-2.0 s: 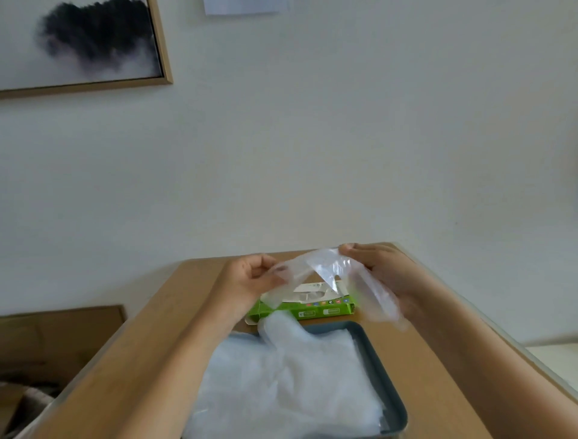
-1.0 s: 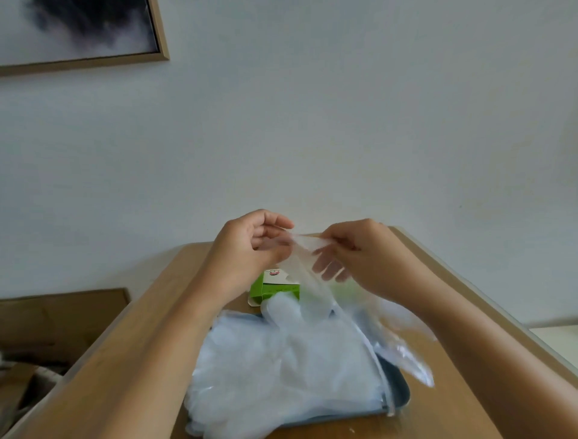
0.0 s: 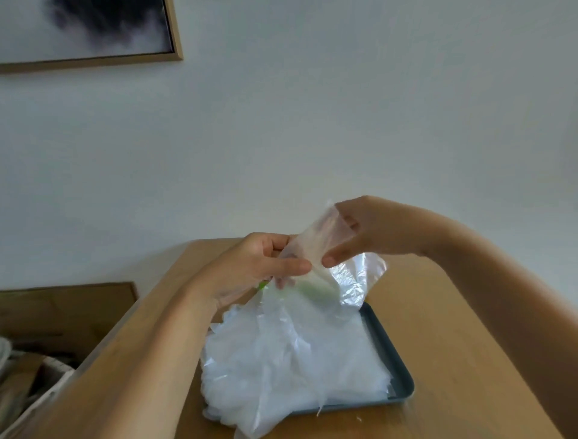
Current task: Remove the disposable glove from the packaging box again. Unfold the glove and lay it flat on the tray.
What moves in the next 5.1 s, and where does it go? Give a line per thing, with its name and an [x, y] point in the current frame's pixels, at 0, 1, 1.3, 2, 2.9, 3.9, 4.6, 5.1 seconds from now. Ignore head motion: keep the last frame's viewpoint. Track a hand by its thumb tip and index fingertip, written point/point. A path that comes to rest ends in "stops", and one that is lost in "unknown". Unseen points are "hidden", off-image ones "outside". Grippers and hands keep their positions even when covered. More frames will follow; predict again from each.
clear disposable plastic glove: [312, 294] [281, 336] [290, 352] [301, 357] [294, 364] stops
clear disposable plastic glove: hidden hidden hidden hidden hidden hidden [319, 238] [307, 249]
left hand: [309, 269]/[307, 269] [249, 308]/[242, 308] [248, 327]/[241, 317] [311, 380]/[304, 324] [254, 391]/[259, 321] [287, 285]/[289, 268] [286, 285]/[288, 269] [290, 262]/[298, 253]
right hand: [321, 264]/[321, 236] [324, 293]/[311, 264] [334, 321]/[321, 291] [327, 336]/[316, 298] [351, 393]/[322, 326] [311, 283]/[307, 280] [338, 220]/[335, 224] [321, 227]/[314, 233]

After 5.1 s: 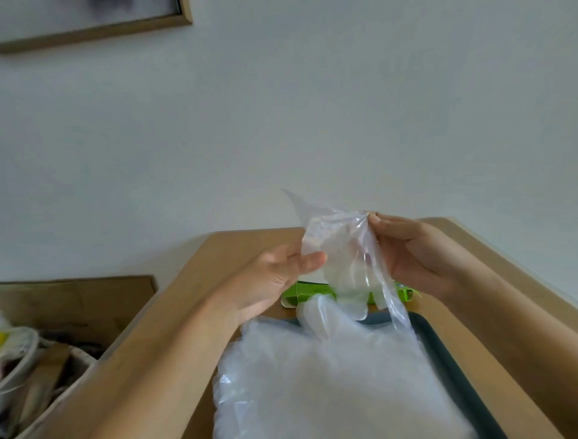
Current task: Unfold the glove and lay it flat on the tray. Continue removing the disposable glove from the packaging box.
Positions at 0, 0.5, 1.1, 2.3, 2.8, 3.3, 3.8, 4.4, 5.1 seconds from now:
clear disposable plastic glove: [348, 249] [359, 249] [326, 281] [339, 297] [327, 345] [330, 366] [328, 357] [336, 384] [331, 376]
left hand: [327, 269]/[335, 253] [359, 318]/[384, 263] [332, 243]/[350, 255] [295, 302]/[303, 305] [263, 350]/[262, 368] [229, 327]/[216, 337] [373, 396]/[379, 381] outside/[322, 347] [320, 286]/[313, 264]
right hand: [367, 219]/[357, 228] [388, 245]/[340, 244] [351, 300]/[327, 311] [396, 235]/[379, 256] [401, 331]/[391, 345] [397, 355]/[419, 373] [375, 361]/[358, 329] outside/[358, 350] [350, 287]/[341, 284]

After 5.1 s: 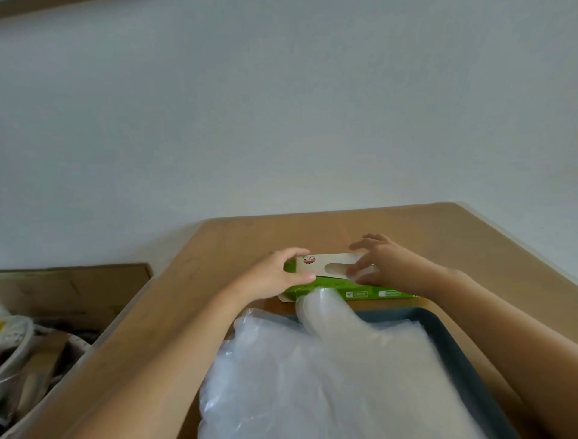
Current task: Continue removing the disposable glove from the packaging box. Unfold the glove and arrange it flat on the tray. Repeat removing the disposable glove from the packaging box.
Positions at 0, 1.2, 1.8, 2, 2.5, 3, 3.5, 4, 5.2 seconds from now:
clear disposable plastic glove: hidden hidden [360, 232] [354, 249] [385, 254] [358, 294] [418, 291] [320, 335] [327, 354]
left hand: [320, 279]/[313, 254] [316, 284]/[317, 261] [293, 221]/[312, 215] [354, 290]/[336, 192] [329, 255]/[326, 246] [405, 240]/[367, 255] [416, 292]/[420, 287] [367, 293]/[372, 292] [309, 350]/[311, 330]
right hand: [353, 280]/[344, 276] [360, 261]/[363, 267] [387, 170]/[382, 180] [383, 177]/[381, 189] [433, 193]/[422, 208] unknown

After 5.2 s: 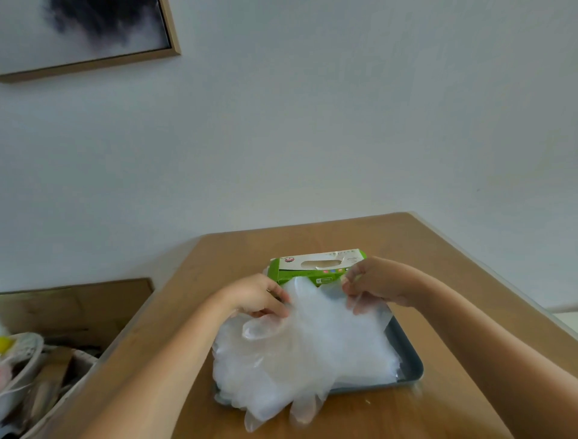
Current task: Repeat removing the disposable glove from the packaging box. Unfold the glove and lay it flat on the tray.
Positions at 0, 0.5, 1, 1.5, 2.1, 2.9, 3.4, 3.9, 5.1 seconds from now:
clear disposable plastic glove: hidden hidden hidden hidden hidden hidden hidden [329, 259] [318, 248]
left hand: [287, 317]/[290, 306] [274, 293]/[272, 282] [298, 325]/[287, 317] [316, 353]/[316, 346] [313, 365]/[312, 322] [296, 265]/[287, 260] [300, 275]/[299, 257] [298, 278]/[300, 261] [296, 238]/[310, 272]
right hand: [348, 291]/[347, 292] [354, 320]/[351, 322] [354, 325]/[353, 332] [358, 333]/[353, 334] [317, 294]/[305, 250] [334, 253]/[319, 251] [326, 271]/[325, 272] [334, 241]/[333, 246] [309, 208]/[309, 217]

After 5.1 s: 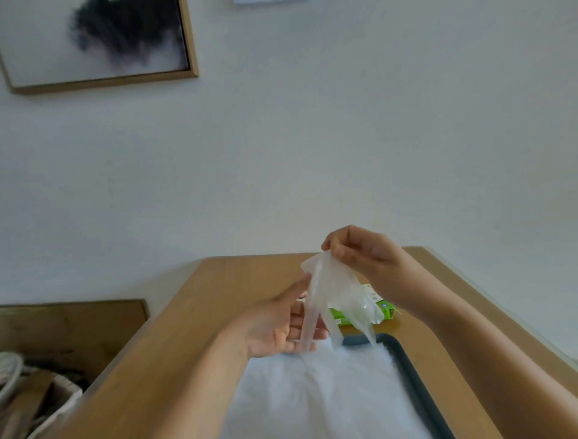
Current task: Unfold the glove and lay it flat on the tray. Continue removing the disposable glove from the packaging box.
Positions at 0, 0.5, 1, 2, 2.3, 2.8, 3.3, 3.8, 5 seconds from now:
clear disposable plastic glove: [336, 291] [343, 289] [361, 322] [276, 364] [293, 376] [305, 390] [321, 386] [317, 394] [313, 397]
left hand: [310, 276]/[323, 315] [306, 246]/[302, 254] [331, 253]/[286, 217] [273, 343]/[262, 333] [275, 330]/[271, 331] [271, 313]/[268, 311] [351, 403]/[348, 368] [326, 428]/[296, 345] [312, 313]/[316, 298]
right hand: [329, 246]/[330, 258] [328, 288]/[340, 231] [352, 257]/[331, 270] [310, 318]/[310, 328] [339, 356]/[343, 370] [371, 385]/[373, 385] [373, 373]/[390, 366] outside/[346, 362] [346, 255]/[348, 261]

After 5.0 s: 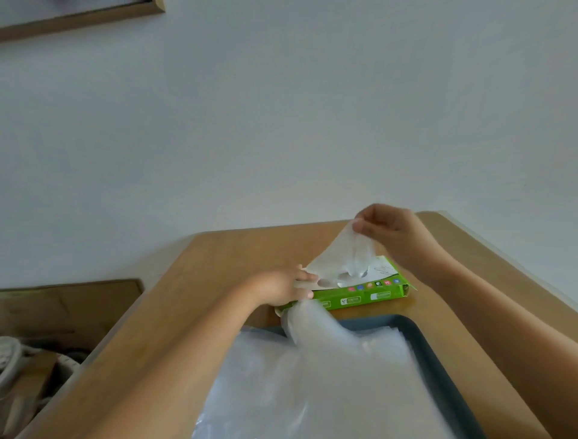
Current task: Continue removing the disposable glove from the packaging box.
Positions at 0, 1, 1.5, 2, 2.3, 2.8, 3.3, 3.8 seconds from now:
clear disposable plastic glove: [345, 258] [338, 248] [335, 305] [390, 365] [350, 355] [252, 366] [298, 378] [305, 388]
left hand: [314, 292]/[317, 274] [300, 229]/[314, 239] [301, 252]/[273, 261] [333, 312]/[340, 309] [324, 259]/[335, 271] [189, 309]/[196, 301] [277, 312]/[274, 318] [267, 330]/[273, 323]
right hand: [352, 225]/[355, 232] [365, 237]/[367, 274] [328, 238]/[320, 196] [346, 236]/[358, 262] [366, 223]/[372, 246] [329, 311]/[321, 329] [349, 339]/[359, 355] [371, 360]/[357, 364]

